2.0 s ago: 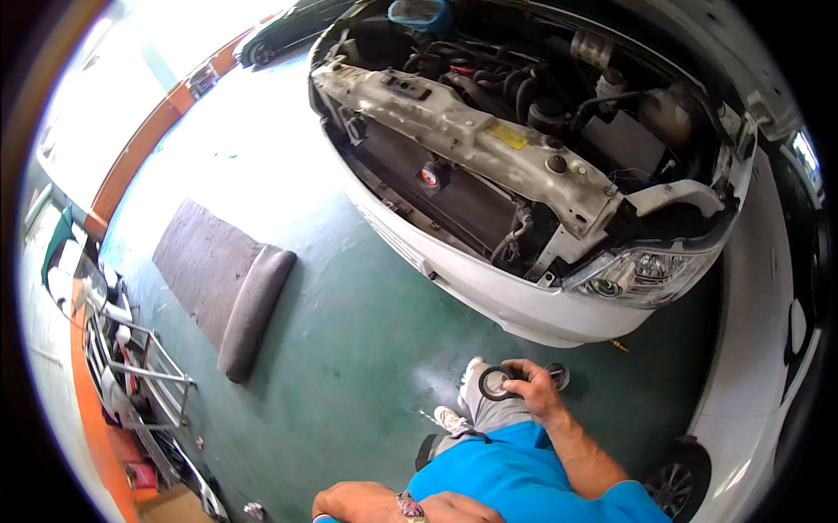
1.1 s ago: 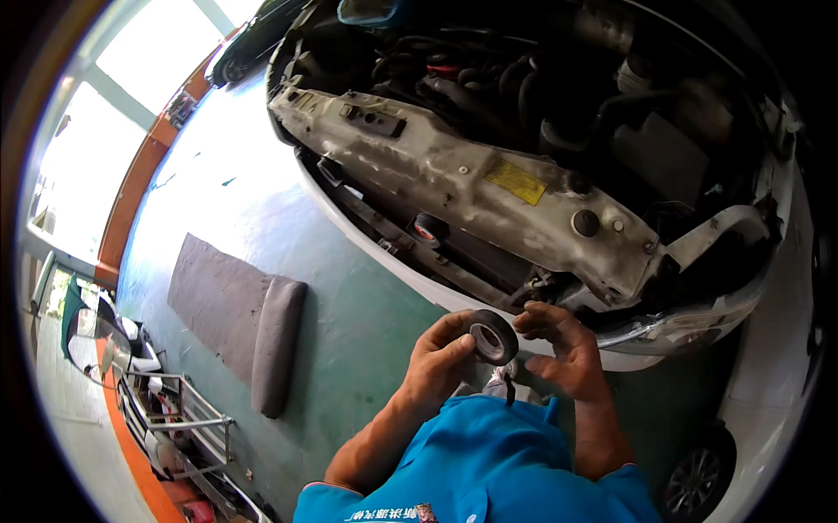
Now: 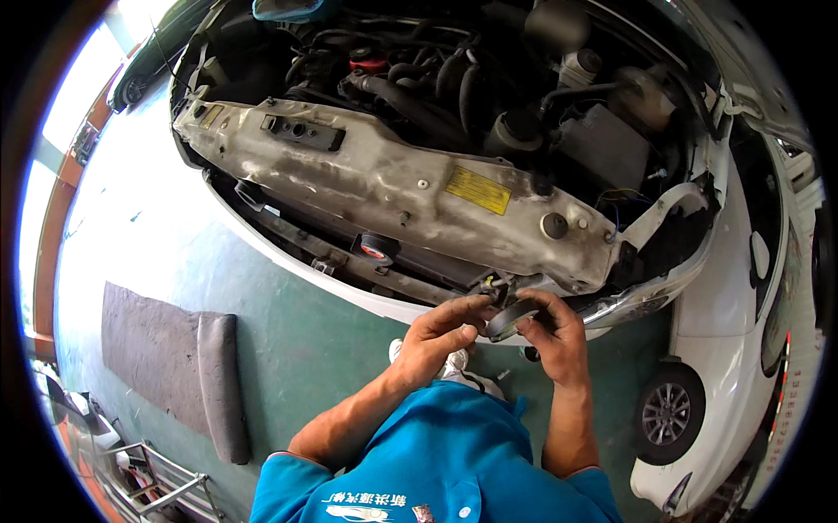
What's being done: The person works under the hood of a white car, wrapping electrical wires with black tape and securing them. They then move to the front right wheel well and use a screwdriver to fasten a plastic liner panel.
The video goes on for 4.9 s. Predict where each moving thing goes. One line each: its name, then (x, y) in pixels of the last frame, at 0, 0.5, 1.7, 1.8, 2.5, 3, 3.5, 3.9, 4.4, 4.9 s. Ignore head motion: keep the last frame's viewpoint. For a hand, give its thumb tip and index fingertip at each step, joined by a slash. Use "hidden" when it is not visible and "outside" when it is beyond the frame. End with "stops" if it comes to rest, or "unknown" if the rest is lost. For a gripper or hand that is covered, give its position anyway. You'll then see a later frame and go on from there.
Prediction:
roll of black electrical tape: (515, 319) (498, 307) (481, 325) (483, 324) (486, 315) (484, 318) (476, 326) (469, 327) (466, 333) (464, 340)
left hand: (473, 331)/(484, 300) (463, 316)/(476, 284) (470, 326)/(488, 306) (474, 327)/(491, 307) (473, 322)/(491, 304) (480, 327)/(489, 302) (472, 316)/(475, 294) (474, 320)/(471, 288) (464, 323)/(473, 299) (459, 330)/(467, 306)
right hand: (520, 322)/(521, 297) (537, 318)/(527, 286) (493, 354)/(499, 304) (489, 353)/(497, 304) (496, 336)/(498, 288) (492, 340)/(498, 291) (486, 350)/(489, 302) (480, 351)/(480, 308) (472, 349)/(472, 328) (473, 351)/(475, 338)

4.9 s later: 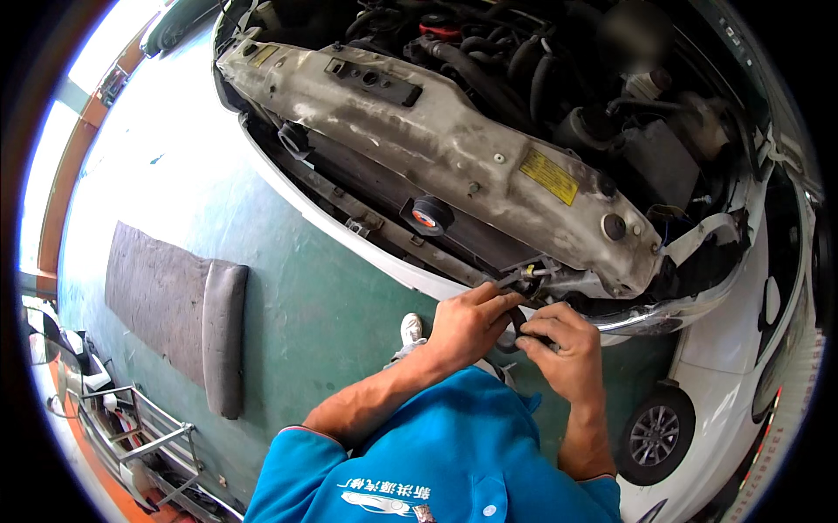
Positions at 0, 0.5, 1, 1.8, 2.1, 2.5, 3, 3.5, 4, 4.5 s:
roll of black electrical tape: (513, 328) (515, 332) (525, 321) (550, 303) (552, 304) (554, 302) (557, 304) (553, 309) (562, 328) (548, 339)
left hand: (506, 317)/(520, 294) (507, 317)/(522, 296) (516, 304)/(537, 277) (521, 311)/(529, 301) (518, 309)/(528, 301) (523, 313)/(534, 297) (528, 311)/(535, 301) (527, 322)/(532, 314) (523, 295)/(523, 290) (527, 324)/(538, 309)
right hand: (522, 341)/(527, 328) (522, 344)/(528, 329) (524, 349)/(534, 327) (530, 335)/(548, 317) (533, 335)/(550, 321) (537, 334)/(553, 321) (539, 338)/(558, 320) (540, 343)/(558, 326) (564, 338)/(572, 310) (559, 330)/(552, 307)

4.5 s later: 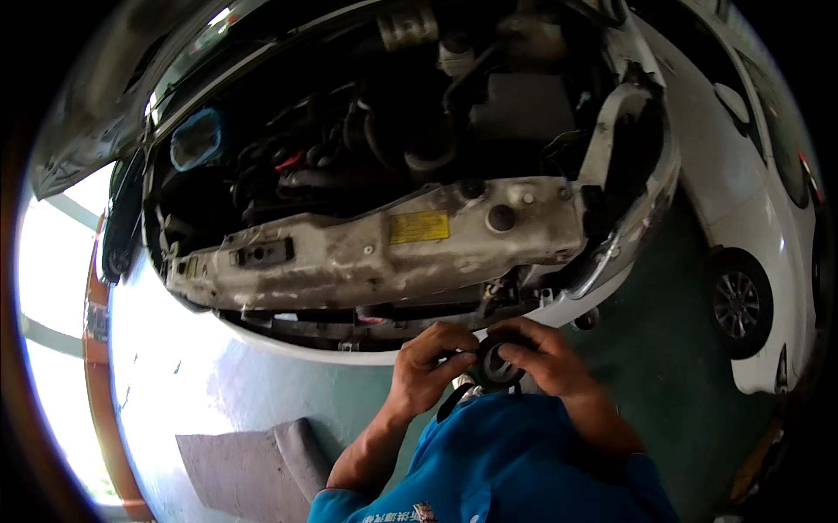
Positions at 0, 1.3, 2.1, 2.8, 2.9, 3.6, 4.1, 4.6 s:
roll of black electrical tape: (501, 361) (639, 278) (620, 238) (602, 160) (603, 156) (605, 149) stops
left hand: (473, 362)/(473, 346) (568, 194)/(555, 199) (573, 131)/(566, 129) (564, 133)/(559, 132) (567, 131)/(561, 130) (579, 124)/(572, 126) (577, 129)/(573, 132) (574, 132)/(576, 137)
right hand: (504, 349)/(492, 331) (632, 275)/(611, 265) (619, 223)/(604, 216) (595, 151)/(587, 152) (595, 148)/(588, 149) (597, 141)/(591, 142) stops

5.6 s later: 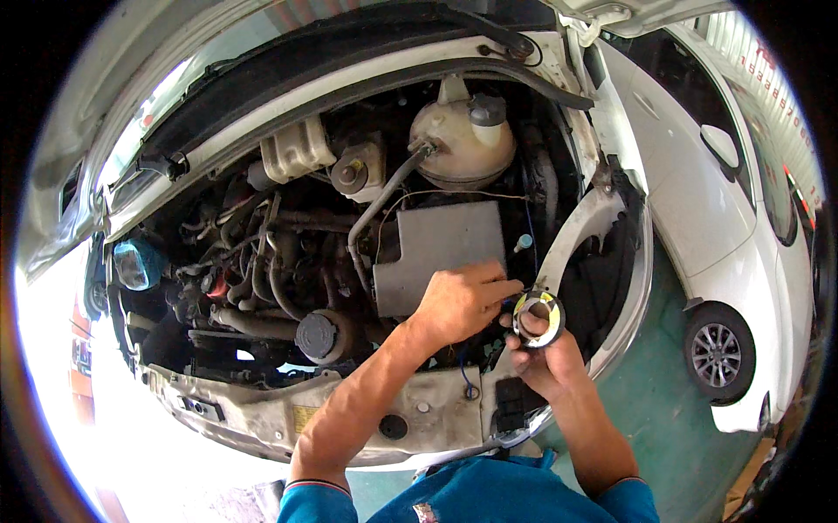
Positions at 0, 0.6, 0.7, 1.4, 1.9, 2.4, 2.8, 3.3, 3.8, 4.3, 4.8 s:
roll of black electrical tape: (537, 318) (538, 314) (541, 313) (533, 267) (487, 260) (484, 271) (490, 269) (487, 299) (517, 305) (505, 258) (472, 251)
bundle of thin blue and yellow wires: (505, 302) (506, 304) (507, 303) (505, 297) (498, 302) (491, 307) (486, 310) (464, 320) (469, 313) (494, 302) (496, 300)
left hand: (496, 303)/(515, 285) (493, 306)/(507, 291) (497, 305)/(507, 291) (498, 303)/(499, 296) (494, 294)/(494, 294) (496, 289)/(490, 275) (492, 284)/(488, 272) (495, 278)/(488, 270) (494, 280)/(491, 279) (498, 290)/(485, 283) (491, 288)/(489, 280)
right hand: (529, 311)/(523, 307) (536, 310)/(523, 302) (540, 307)/(526, 299) (537, 283)/(535, 269) (500, 257)/(504, 235) (484, 256)/(480, 264) (493, 248)/(496, 255) (477, 308)/(498, 304) (509, 311)/(528, 306) (490, 246)/(504, 235) (455, 236)/(471, 231)

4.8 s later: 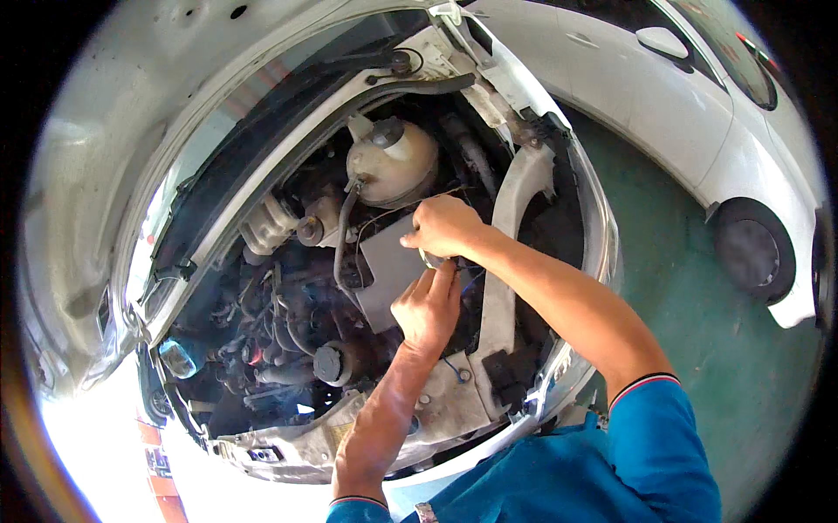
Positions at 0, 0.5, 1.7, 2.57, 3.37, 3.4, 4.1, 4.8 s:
roll of black electrical tape: (433, 251) (424, 271) (465, 297) (464, 253) (457, 268) (457, 268) (451, 279) (480, 266)
bundle of thin blue and yellow wires: (462, 286) hidden (443, 307) (454, 301) (464, 286) (462, 286) (434, 314) (458, 298)
left hand: (455, 277)/(448, 271) (457, 280)/(449, 275) (471, 266)/(458, 275) (455, 267)/(460, 274) (450, 272)/(446, 262) (449, 270)/(444, 263) (444, 260)/(438, 257) (454, 280)/(449, 271)
right hand: (412, 245)/(428, 235) (390, 267)/(406, 256) (471, 305)/(479, 285) (443, 229)/(452, 218) (419, 237)/(422, 231) (417, 231)/(422, 226) (447, 290)/(467, 281) (475, 237)/(485, 238)

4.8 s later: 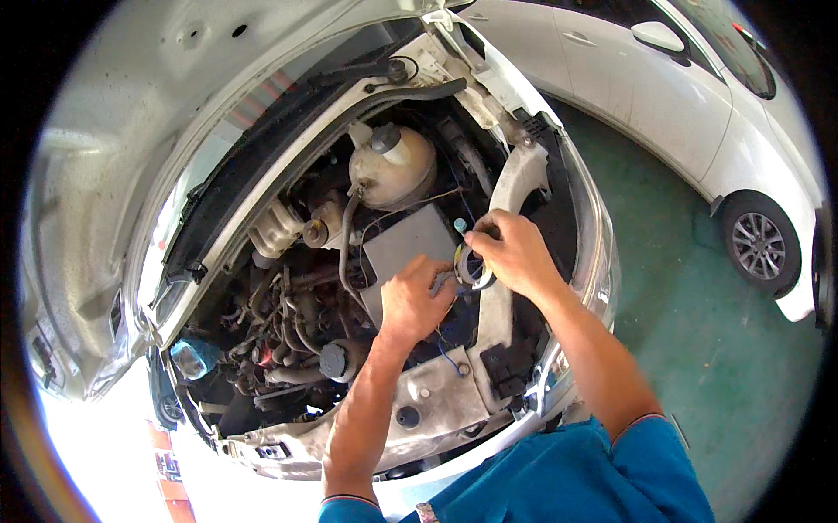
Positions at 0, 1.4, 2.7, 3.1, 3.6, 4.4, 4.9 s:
roll of black electrical tape: (474, 263) hidden (472, 282) (470, 242) (438, 247) (453, 259) (456, 290)
bundle of thin blue and yellow wires: (454, 295) (455, 292) (447, 300) (456, 292) (467, 279) (460, 290) (443, 312)
right hand: (468, 235)/(479, 235) (418, 223)/(431, 214) (473, 288)/(488, 277) (458, 229)/(476, 222) (423, 243)/(428, 234) (448, 246)/(453, 242) (467, 289)/(466, 285)

